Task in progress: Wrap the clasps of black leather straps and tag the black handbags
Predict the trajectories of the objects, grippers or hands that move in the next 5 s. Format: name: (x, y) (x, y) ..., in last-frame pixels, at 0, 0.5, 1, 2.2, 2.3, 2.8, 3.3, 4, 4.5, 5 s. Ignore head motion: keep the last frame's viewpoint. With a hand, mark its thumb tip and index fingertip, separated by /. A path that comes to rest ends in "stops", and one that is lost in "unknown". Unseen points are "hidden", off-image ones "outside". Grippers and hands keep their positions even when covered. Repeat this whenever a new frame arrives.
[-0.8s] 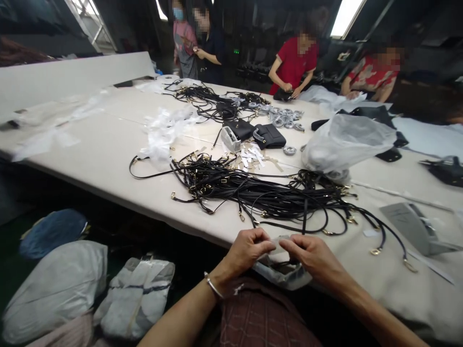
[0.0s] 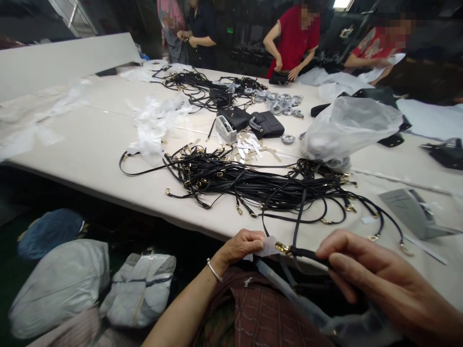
black leather strap with gold clasps: (307, 255) (301, 248) (294, 264) (309, 272) (313, 272) (330, 288) (420, 343) outside outside outside
long translucent plastic sleeve: (297, 294) (304, 283) (309, 290) (307, 314) (311, 315) (338, 328) outside outside outside outside
left hand: (266, 244)/(265, 257) (282, 254)/(287, 251) (256, 248)/(261, 243) (292, 280)/(296, 278) (300, 285)/(303, 280) (317, 293)/(312, 290) outside outside outside outside
right hand: (329, 248)/(321, 261) (299, 237)/(298, 247) (314, 282)/(300, 277) (307, 281)/(316, 295) (305, 283)/(314, 296) (351, 316)/(350, 323) outside outside outside outside

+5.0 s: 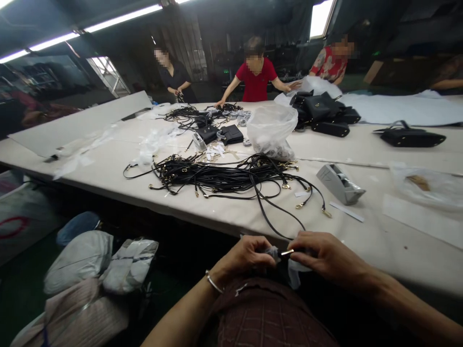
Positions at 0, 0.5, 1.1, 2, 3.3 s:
black leather strap with gold clasps: (276, 236) (254, 233) (241, 224) (252, 214) (258, 213)
long translucent plastic sleeve: (284, 264) (260, 272) (243, 259) (265, 244) (259, 254)
left hand: (275, 264)/(272, 257) (263, 264)/(264, 252) (245, 244)/(245, 249) (269, 243)/(271, 234) (267, 237)/(262, 229)
right hand: (290, 254)/(287, 257) (260, 249)/(265, 261) (243, 238)/(247, 236) (261, 238)/(263, 212) (264, 246)/(261, 240)

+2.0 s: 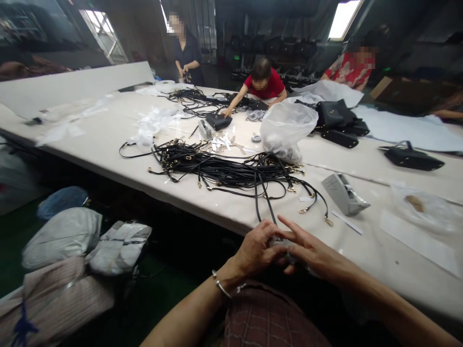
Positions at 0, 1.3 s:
long translucent plastic sleeve: (282, 251) (277, 261)
left hand: (286, 250)/(289, 240) (289, 245)/(280, 234)
right hand: (282, 245)/(277, 215) (283, 253)/(276, 245)

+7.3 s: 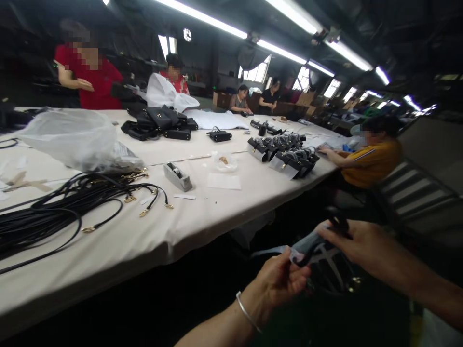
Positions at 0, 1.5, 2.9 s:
black leather strap with gold clasps: (318, 243) (184, 213) (115, 221)
long translucent plastic sleeve: (302, 247) (168, 245) (94, 233)
left hand: (286, 245)/(302, 257) (174, 252)/(175, 247) (86, 231)/(88, 238)
right hand: (318, 226)/(328, 243) (153, 223)/(170, 229) (127, 225)/(134, 228)

